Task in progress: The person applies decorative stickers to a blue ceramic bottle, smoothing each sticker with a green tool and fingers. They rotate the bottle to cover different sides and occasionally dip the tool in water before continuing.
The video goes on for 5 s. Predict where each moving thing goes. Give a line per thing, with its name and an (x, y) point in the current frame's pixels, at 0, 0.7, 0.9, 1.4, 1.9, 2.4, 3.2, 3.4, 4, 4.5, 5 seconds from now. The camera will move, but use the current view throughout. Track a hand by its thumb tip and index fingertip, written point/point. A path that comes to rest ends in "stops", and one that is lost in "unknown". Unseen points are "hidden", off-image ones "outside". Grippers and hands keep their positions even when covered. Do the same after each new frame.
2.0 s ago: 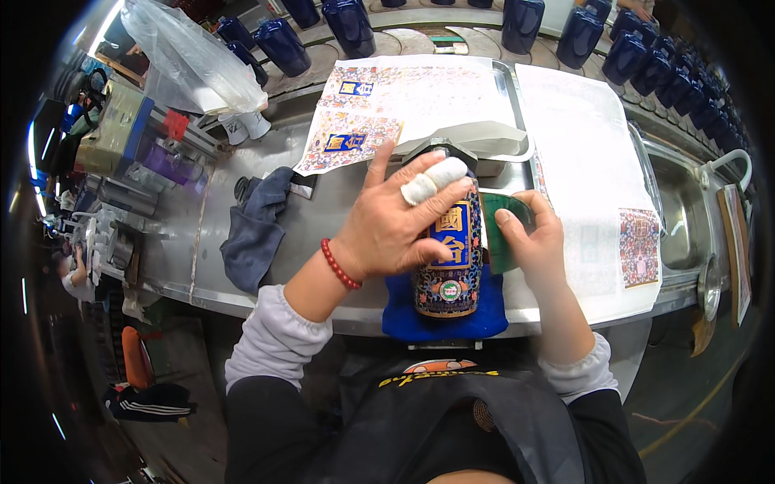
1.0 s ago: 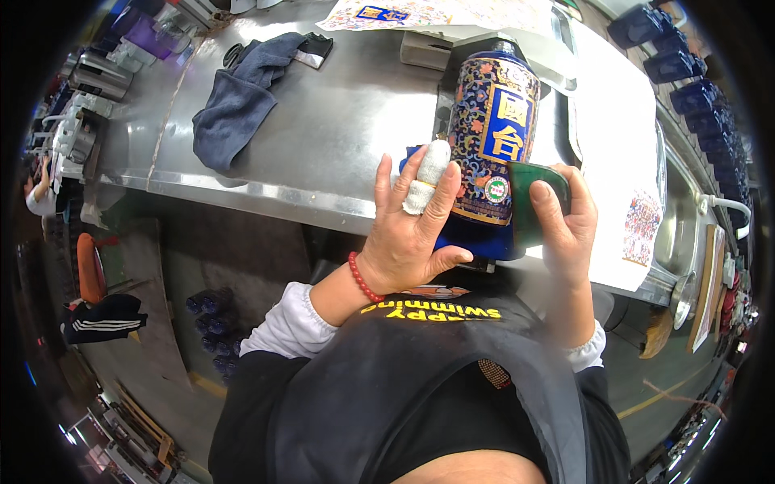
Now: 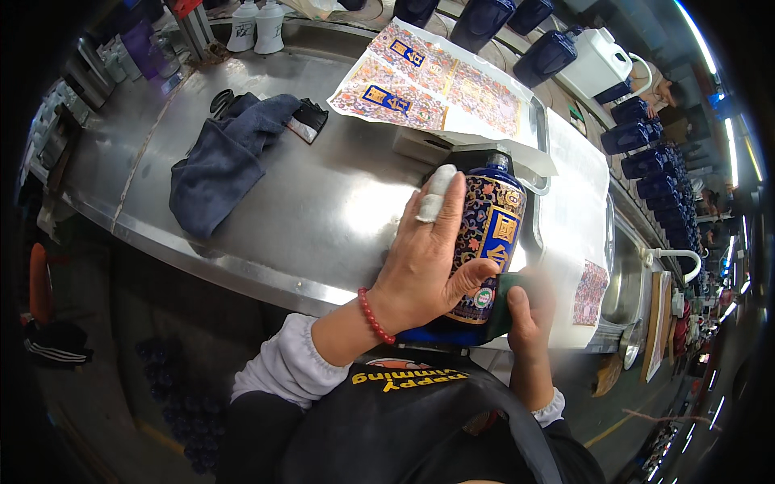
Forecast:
blue ceramic bottle with floral decal: (486, 238) (477, 236) (474, 252) (475, 236) (471, 236) (470, 234) (476, 238) (480, 231) (472, 238) (472, 225) (470, 229)
green scraper: (509, 302) (488, 251) (502, 242) (531, 223) (508, 280) hidden hidden hidden hidden hidden hidden
left hand: (494, 273)/(451, 178) (446, 197)/(453, 174) (420, 230)/(414, 179) (455, 315)/(449, 236) (451, 312)/(446, 221) (446, 308)/(481, 279) (499, 329)/(487, 210) (498, 312)/(490, 193) (484, 332)/(474, 202) (470, 328)/(498, 259) (458, 309)/(495, 281)
right hand: (514, 286)/(513, 283) (489, 240)/(493, 222) (479, 229)/(484, 222) (521, 233)/(521, 221) (491, 293)/(513, 251) (459, 315)/(495, 262) (459, 315)/(494, 265) (454, 319)/(486, 270) (455, 319)/(485, 267) (465, 313)/(491, 263) (461, 308)/(492, 259)

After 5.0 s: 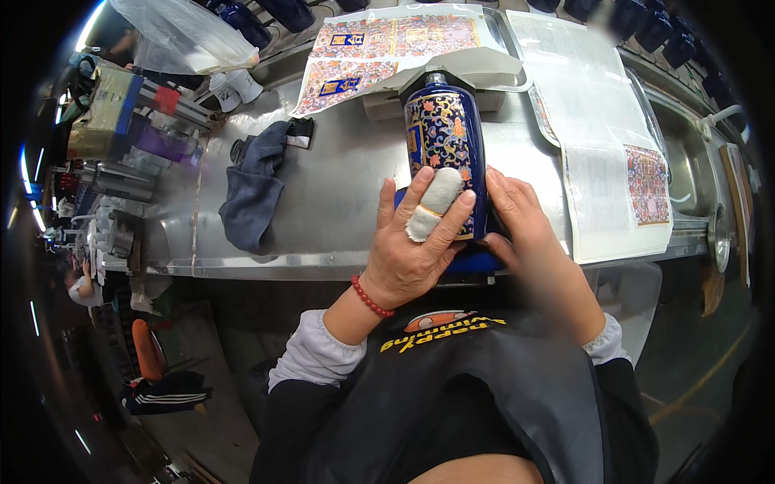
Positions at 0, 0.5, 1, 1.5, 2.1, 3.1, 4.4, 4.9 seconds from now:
green scraper: hidden (463, 185) (470, 154) (469, 128) (457, 278) (488, 176) (477, 222) (481, 232)
left hand: (464, 236)/(477, 192) (457, 234)/(413, 161) (460, 240)/(410, 165) (463, 244)/(404, 166) (460, 243)/(403, 163) (457, 247)/(398, 162) (459, 251)/(399, 160) (426, 228)/(399, 152)
right hand: (489, 238)/(486, 175) (472, 176)/(477, 164) (483, 141)/(487, 140) (471, 108)/(474, 105) (472, 254)/(463, 247) (499, 157)/(492, 160) (486, 201)/(479, 186) (505, 243)/(495, 226)

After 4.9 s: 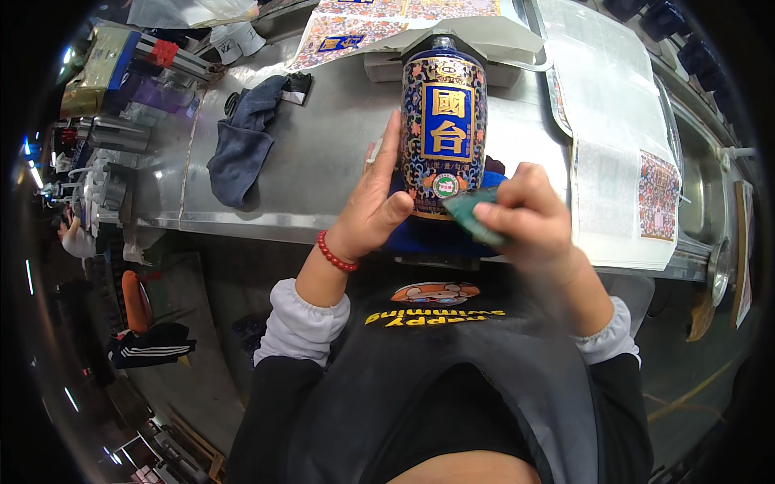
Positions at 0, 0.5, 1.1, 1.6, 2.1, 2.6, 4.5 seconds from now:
green scraper: (473, 213) (498, 216) (487, 229) (460, 206) (444, 107) (533, 131) (511, 208)
left hand: (411, 202)/(395, 117) (413, 194)/(395, 117) (447, 230)/(391, 121) (444, 226)/(403, 136) (453, 227)/(401, 131) (455, 227)/(401, 126) (403, 215)/(428, 210)
right hand: (498, 228)/(490, 209) (498, 237)/(498, 224) (502, 233)/(500, 224) (463, 178)/(452, 164) (468, 110)/(465, 90) (526, 145)/(527, 136) (513, 200)/(517, 187)

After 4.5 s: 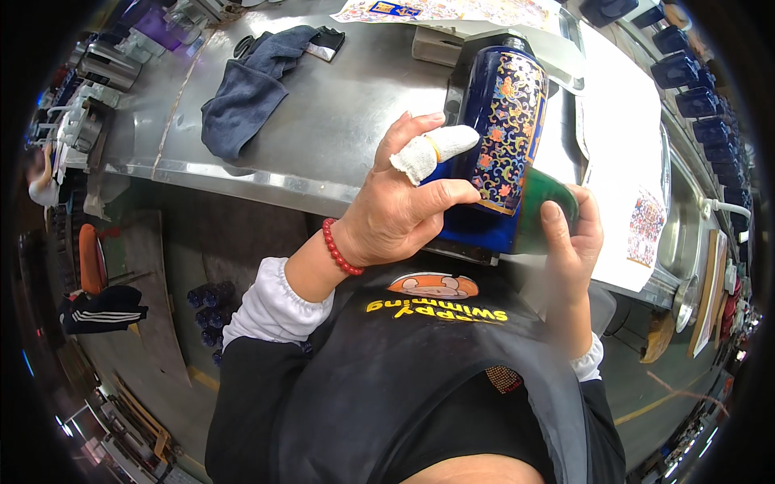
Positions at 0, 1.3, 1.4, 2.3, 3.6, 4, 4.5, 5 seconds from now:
green scraper: (540, 212) (540, 217) (539, 217) (497, 235) (547, 182) (523, 228) (551, 197) (551, 194)
left hand: (436, 198)/(471, 198) (451, 206)/(461, 203) (447, 203)/(455, 198) (475, 195)/(451, 133) (490, 246)/(462, 146) (478, 247)/(483, 178) (466, 230)/(451, 149) (481, 218)/(455, 119)
right hand: (546, 205)/(548, 194) (541, 216)/(551, 199) (540, 215)/(550, 201) (507, 253)/(510, 238) (552, 169)/(554, 161) (514, 238)/(518, 218) (539, 204)/(550, 189) (550, 180)/(547, 168)

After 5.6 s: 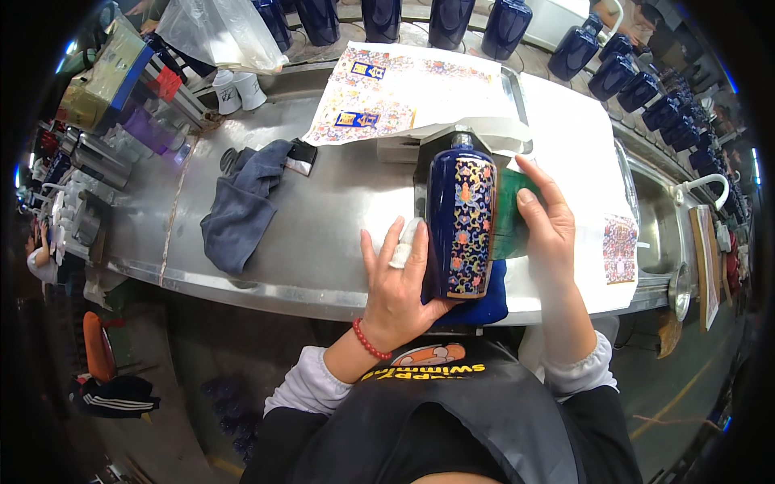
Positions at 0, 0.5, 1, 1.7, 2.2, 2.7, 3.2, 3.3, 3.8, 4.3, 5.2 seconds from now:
green scraper: (512, 213) (484, 189) (518, 201) (503, 203) (482, 266) (512, 238) (485, 227) (512, 234) (483, 250) (467, 311) (509, 270)
left hand: (464, 297)/(419, 224) (463, 295)/(428, 226) (463, 248)/(453, 180) (473, 232)/(461, 164) (447, 291)/(415, 197) (464, 298)/(427, 215) (466, 294)/(432, 217) (465, 293)/(429, 216) (463, 293)/(431, 216) (460, 298)/(419, 216) (462, 304)/(409, 221)
right hand: (517, 191)/(509, 161) (488, 162)/(477, 142) (527, 181)/(518, 152) (511, 189)/(503, 171) (490, 264)/(482, 255) (520, 218)/(513, 216) (493, 211)/(495, 191) (520, 213)/(513, 195) (485, 229)/(489, 211) (481, 329)/(468, 321) (500, 282)/(505, 264)

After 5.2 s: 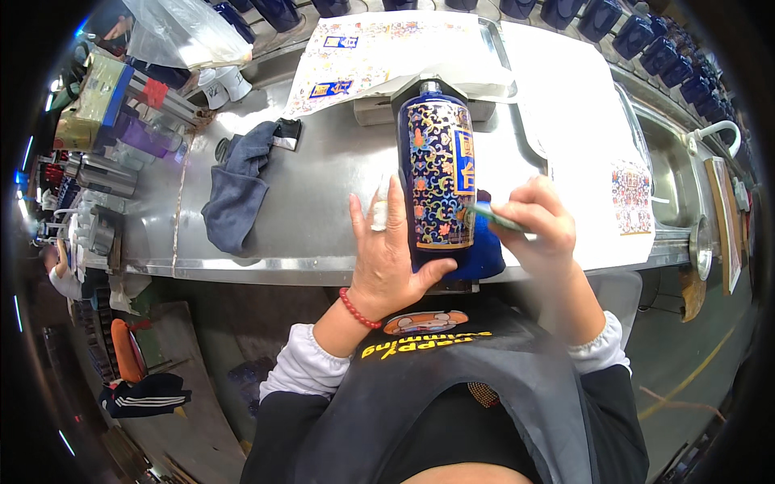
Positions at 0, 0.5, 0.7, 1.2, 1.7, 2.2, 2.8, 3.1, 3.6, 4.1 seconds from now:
blue ceramic bottle with floral decal: (438, 169) (450, 170) (448, 170) (449, 171) (448, 170) (450, 169) (447, 170) (446, 170) (454, 170) (461, 172)
green scraper: (499, 219) (482, 247) (511, 133) (441, 92) (486, 295) (491, 286) (524, 230) (507, 220) (500, 223) (500, 221)
left hand: (453, 259)/(384, 177) (462, 259)/(406, 181) (462, 253)/(402, 181) (464, 254)/(412, 179) (460, 256)/(399, 176) (462, 251)/(414, 170) (457, 247)/(404, 168) (459, 254)/(411, 172) (475, 254)/(410, 132) (508, 231)/(477, 129)
right hand: (492, 233)/(493, 212) (494, 250)/(488, 235) (495, 136)/(495, 119) (454, 121)/(460, 107) (496, 289)/(489, 282) (499, 283)/(493, 274) (518, 239)/(521, 227) (512, 205)/(505, 206) (501, 204)/(501, 206) (501, 207)/(501, 203)

